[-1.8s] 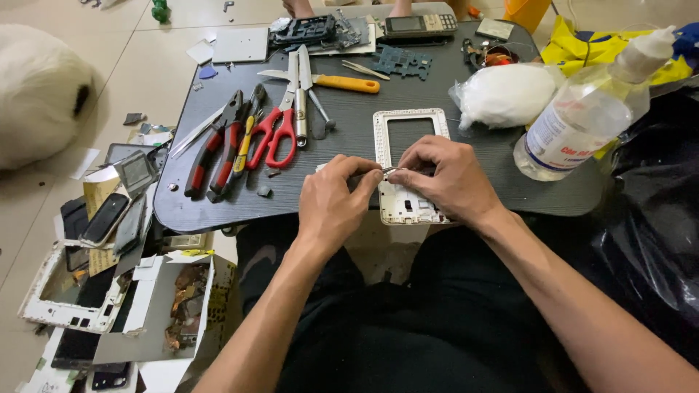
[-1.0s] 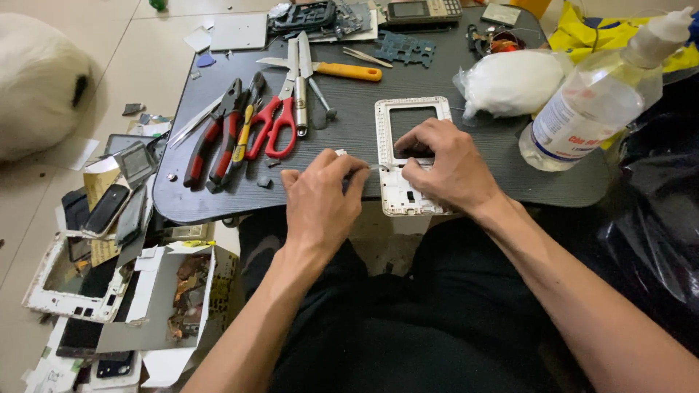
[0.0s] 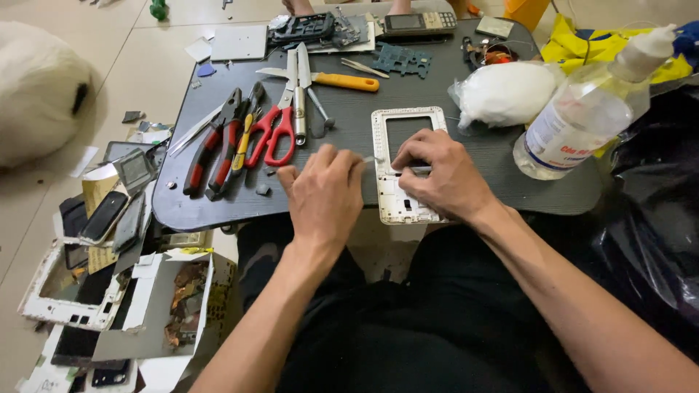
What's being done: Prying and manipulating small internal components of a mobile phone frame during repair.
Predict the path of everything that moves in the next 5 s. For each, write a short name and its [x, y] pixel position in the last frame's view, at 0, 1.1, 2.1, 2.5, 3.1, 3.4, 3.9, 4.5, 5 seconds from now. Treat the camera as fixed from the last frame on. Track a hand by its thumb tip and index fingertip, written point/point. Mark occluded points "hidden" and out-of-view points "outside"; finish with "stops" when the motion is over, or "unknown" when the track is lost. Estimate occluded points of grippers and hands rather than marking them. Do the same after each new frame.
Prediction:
left hand: [363, 165]/[357, 164] [360, 165]/[357, 165] [358, 163]/[355, 163] [360, 168]/[355, 171] [355, 161]/[351, 161] [359, 168]/[357, 167] [349, 158]/[347, 156] [353, 160]/[351, 160] [356, 163]/[354, 162]

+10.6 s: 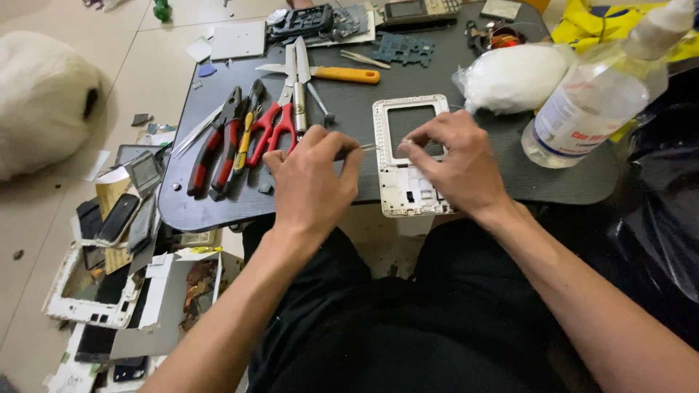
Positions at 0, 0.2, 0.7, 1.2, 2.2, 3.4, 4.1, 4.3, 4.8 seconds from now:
metal tweezers with cotton tip: [365, 147] [371, 177] hidden hidden [385, 178] hidden [387, 173] [384, 169] [380, 175]
left hand: [357, 154]/[356, 149] [366, 187]/[358, 184] [372, 191]/[374, 191] [376, 194]/[378, 197] [378, 192]/[375, 189] [379, 188]/[380, 191] [379, 183]/[377, 185] [378, 176]/[378, 181] [374, 180]/[373, 187]

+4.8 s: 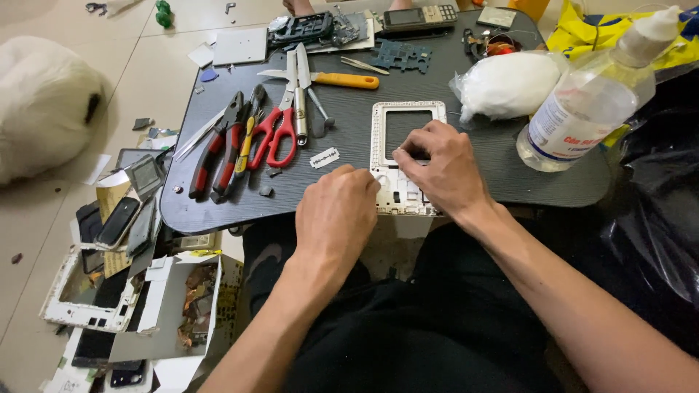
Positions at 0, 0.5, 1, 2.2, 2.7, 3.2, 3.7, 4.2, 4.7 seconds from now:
metal tweezers with cotton tip: [376, 180] [376, 161] [379, 160] [368, 187] [363, 188] [359, 191] [363, 188] [364, 194] [362, 186]
left hand: [370, 185]/[369, 192] [369, 167]/[372, 167] [373, 169]/[374, 167] [365, 198]/[363, 199] [359, 197]/[358, 200] [358, 202]/[358, 200] [361, 197]/[361, 197] [364, 204]/[364, 202] [360, 195]/[361, 196]
right hand: [397, 149]/[403, 155] [392, 155]/[396, 154] [392, 162]/[396, 159] [402, 154]/[395, 155] [403, 153]/[396, 155] [402, 155]/[396, 157] [371, 168]/[396, 134] [376, 165]/[373, 135] [377, 166]/[373, 137]

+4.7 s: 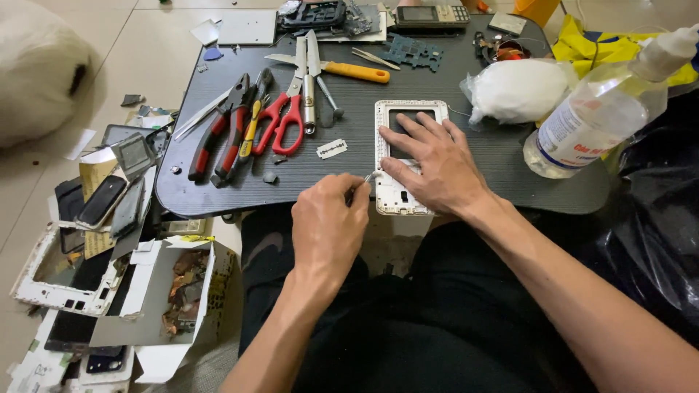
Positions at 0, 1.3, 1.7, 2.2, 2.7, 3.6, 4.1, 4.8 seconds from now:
metal tweezers with cotton tip: [368, 179] [374, 176] [374, 185] [370, 185] [376, 187] [386, 189] [381, 187] [366, 185]
left hand: [365, 188]/[365, 189] [366, 187]/[365, 198] [374, 192]/[369, 193] [369, 195]/[363, 195] [378, 192]/[372, 200] [381, 198]/[377, 200] [376, 195]/[376, 196] [360, 195]/[358, 198]

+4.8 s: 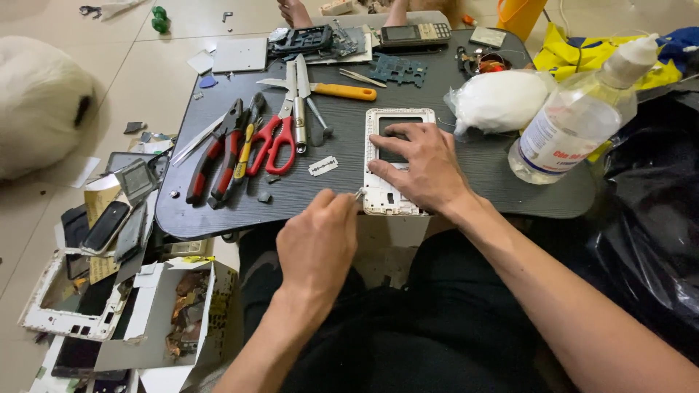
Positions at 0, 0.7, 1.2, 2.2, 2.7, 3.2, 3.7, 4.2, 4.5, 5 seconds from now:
metal tweezers with cotton tip: [357, 195] [363, 203] [373, 217] [373, 191] [371, 187] [373, 181] [374, 175] [367, 181] [372, 188] [365, 180]
left hand: [352, 206]/[351, 208] [360, 209]/[358, 210] [369, 227]/[371, 226] [372, 198]/[369, 197] [364, 200]/[363, 202] [369, 192]/[370, 198] [362, 176]/[363, 184] [363, 187]/[362, 184] [367, 196]/[367, 190] [361, 190]/[363, 182]
right hand: [368, 164]/[368, 141] [369, 162]/[368, 139] [368, 160]/[368, 139] [388, 151]/[377, 143] stops

